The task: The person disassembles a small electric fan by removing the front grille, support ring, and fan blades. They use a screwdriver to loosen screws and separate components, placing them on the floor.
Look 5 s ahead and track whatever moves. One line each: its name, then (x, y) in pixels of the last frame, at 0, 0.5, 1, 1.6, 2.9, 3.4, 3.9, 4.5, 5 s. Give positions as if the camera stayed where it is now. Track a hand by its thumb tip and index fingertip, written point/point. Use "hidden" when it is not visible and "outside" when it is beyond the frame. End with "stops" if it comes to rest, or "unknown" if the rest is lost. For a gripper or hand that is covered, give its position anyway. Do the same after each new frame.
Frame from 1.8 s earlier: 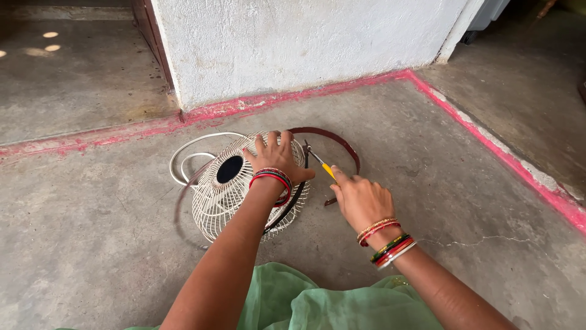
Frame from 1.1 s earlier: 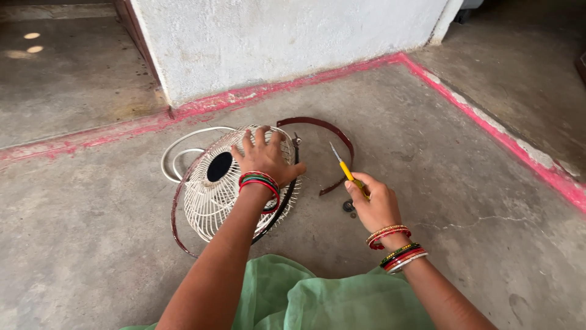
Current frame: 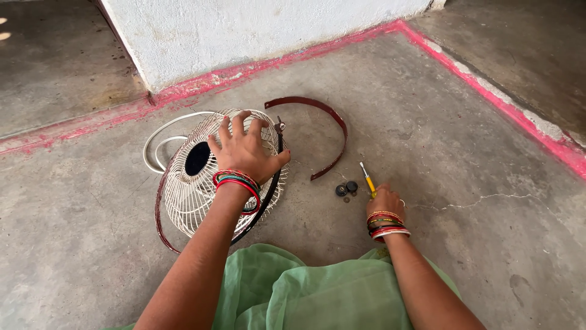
yellow-handled screwdriver: (373, 189) (364, 181) (379, 198) stops
thin metal grille clamp ring: (244, 232) (244, 232) (234, 251) (211, 270) (187, 271) (167, 265) (163, 234) (267, 181) (332, 134)
white wire front grille: (198, 159) (196, 163) (192, 171) (194, 173) (204, 196) stops
white fan body with blades: (226, 178) (227, 178) (226, 184) (235, 180) (258, 190) stops
left hand: (288, 157)/(264, 124) (288, 163)/(264, 128) (281, 162)/(262, 138) (195, 199)/(162, 171) (178, 233)/(174, 218) (136, 216)/(136, 206) (101, 179)/(107, 169) (225, 116)/(217, 99) (331, 94)/(320, 78)
right hand: (373, 199)/(381, 191) (357, 192)/(362, 182) (283, 181)/(287, 172) (281, 189)/(292, 175) (265, 194)/(277, 177) (227, 190)/(236, 174) (275, 156)/(283, 140) (414, 139)/(411, 130) (424, 147)/(422, 147)

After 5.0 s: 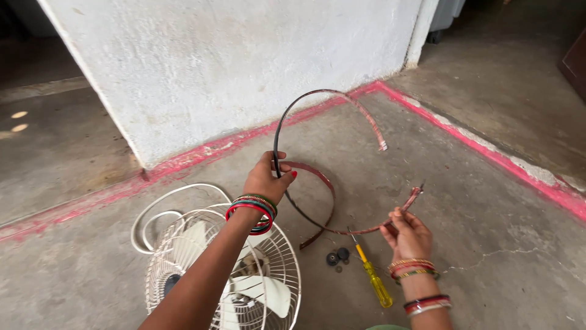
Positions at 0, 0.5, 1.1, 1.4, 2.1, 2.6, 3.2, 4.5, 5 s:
thin metal grille clamp ring: (299, 210) (300, 201) (287, 213) (275, 200) stops
white wire front grille: (176, 289) (176, 289) (176, 289) (176, 289) (176, 289) (176, 289) (175, 303) (157, 297) (110, 297)
left hand: (291, 174)/(281, 158) (304, 186)/(278, 168) (305, 189)/(285, 176) (304, 184)/(296, 169) (268, 217)/(270, 190) (229, 260)/(220, 225) (162, 305)/(127, 290) (127, 298)/(105, 295) (81, 295)/(76, 290)
right hand: (395, 211)/(395, 211) (367, 212)/(366, 214) (337, 214)/(334, 216) (333, 212)/(337, 213) (324, 219)/(325, 217) (284, 267)/(284, 258) (245, 307)/(251, 284) (230, 306)/(238, 283) (136, 320)/(162, 282)

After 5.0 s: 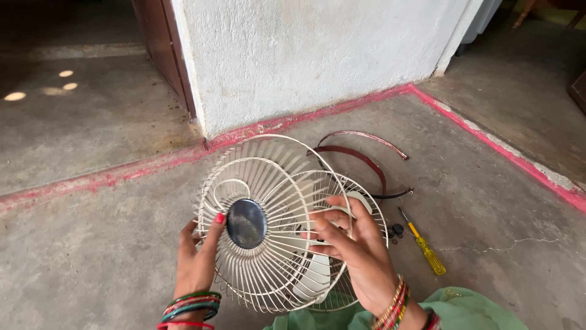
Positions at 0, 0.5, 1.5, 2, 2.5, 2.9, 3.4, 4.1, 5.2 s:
white wire front grille: (246, 224) (276, 188) (463, 147) (468, 167) (456, 194) (446, 199) (442, 202) stops
left hand: (220, 220)/(194, 222) (251, 219)/(218, 198) (469, 169)/(449, 149) (472, 175)/(458, 171) (453, 185)/(426, 179) (438, 187)/(412, 188) (436, 194)/(420, 194) (376, 206)/(368, 192) (299, 255)/(292, 238)
right hand: (325, 222)/(326, 203) (381, 168)/(379, 156) (557, 178)/(563, 174) (472, 186)/(481, 176) (451, 193)/(448, 184) (424, 198)/(422, 200) (418, 215)/(418, 207) (423, 196)/(420, 189) (365, 234)/(365, 223)

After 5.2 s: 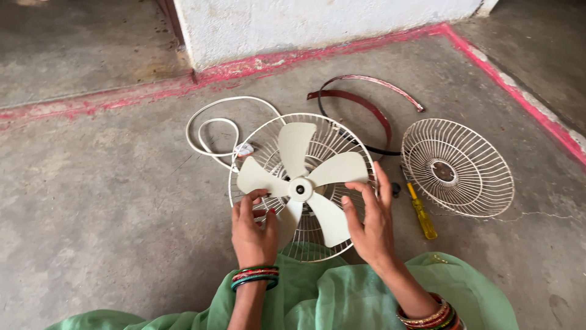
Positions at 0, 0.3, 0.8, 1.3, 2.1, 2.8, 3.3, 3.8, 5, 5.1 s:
white fan body with blades: (301, 188) (300, 190) (279, 177) (283, 180) (249, 180) (209, 184) (207, 186) (227, 178) (267, 187) (278, 189)
left hand: (269, 213)/(264, 194) (272, 212)/(259, 197) (325, 227)/(296, 182) (319, 223)/(285, 184) (233, 199)/(210, 182) (202, 191)/(169, 190) (177, 189)/(142, 189) (228, 154)/(153, 142) (254, 183)/(290, 131) (259, 189)/(300, 142)
right hand: (345, 199)/(348, 187) (340, 203)/(337, 201) (346, 185)/(342, 173) (340, 184)/(355, 161) (278, 174)/(288, 125) (217, 164)/(223, 130) (238, 180)/(224, 142) (283, 174)/(280, 182) (325, 174)/(319, 141) (324, 184)/(317, 142)

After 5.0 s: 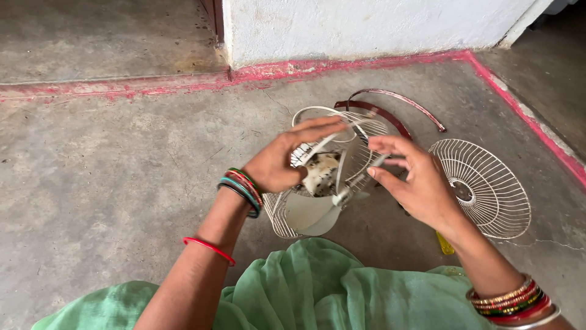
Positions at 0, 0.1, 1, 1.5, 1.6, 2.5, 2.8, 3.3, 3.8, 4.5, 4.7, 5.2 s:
yellow-handled screwdriver: (442, 238) (442, 238) (442, 238) (442, 238) (442, 238) (455, 222) (529, 210) outside (540, 225) (512, 214) stops
white fan body with blades: (320, 174) (329, 178) (375, 198) (410, 199) (415, 197) (433, 195) (429, 201) (419, 201) (407, 193) stops
left hand: (304, 171)/(348, 127) (309, 177)/(357, 137) (381, 214)/(416, 186) (387, 205)/(455, 194) (395, 204)/(456, 183) (424, 208)/(457, 173) (425, 215)/(460, 175) (415, 209)/(448, 163) (432, 185)/(432, 155) (438, 187)/(438, 156) (441, 187)/(440, 156) (448, 190)/(441, 159)
right hand: (369, 170)/(368, 140) (367, 179)/(366, 141) (387, 230)/(395, 208) (454, 237)/(448, 210) (457, 236)/(448, 210) (435, 231)/(438, 227) (499, 220)/(507, 234) (581, 274)/(581, 267) (467, 237)/(469, 223) (456, 227)/(466, 217) (456, 228)/(464, 217) (461, 224)/(466, 218)

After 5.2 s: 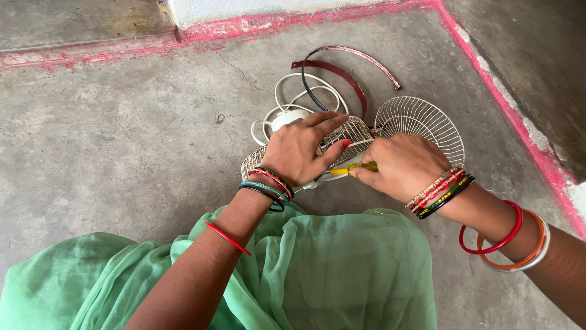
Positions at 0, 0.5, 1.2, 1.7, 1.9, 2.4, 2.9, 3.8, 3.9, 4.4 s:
yellow-handled screwdriver: (353, 169) (355, 169) (355, 161) (355, 164) (356, 164) (356, 166) (351, 169) (353, 169) (358, 167) (364, 163)
left hand: (343, 146)/(344, 116) (348, 147)/(349, 116) (348, 147)/(351, 117) (351, 149)/(353, 118) (351, 148)/(352, 118) (352, 149)/(353, 117) (354, 150)/(353, 117) (359, 148)/(361, 114) (358, 148)/(363, 115) (316, 170)/(353, 120)
right hand: (355, 175)/(366, 169) (361, 171)/(381, 174) (363, 170)/(362, 155) (364, 173)/(363, 158) (366, 172)/(364, 157) (364, 175)/(364, 160) (352, 176)/(378, 169) (374, 168)/(368, 163) (376, 168)/(371, 159) (366, 174)/(367, 159)

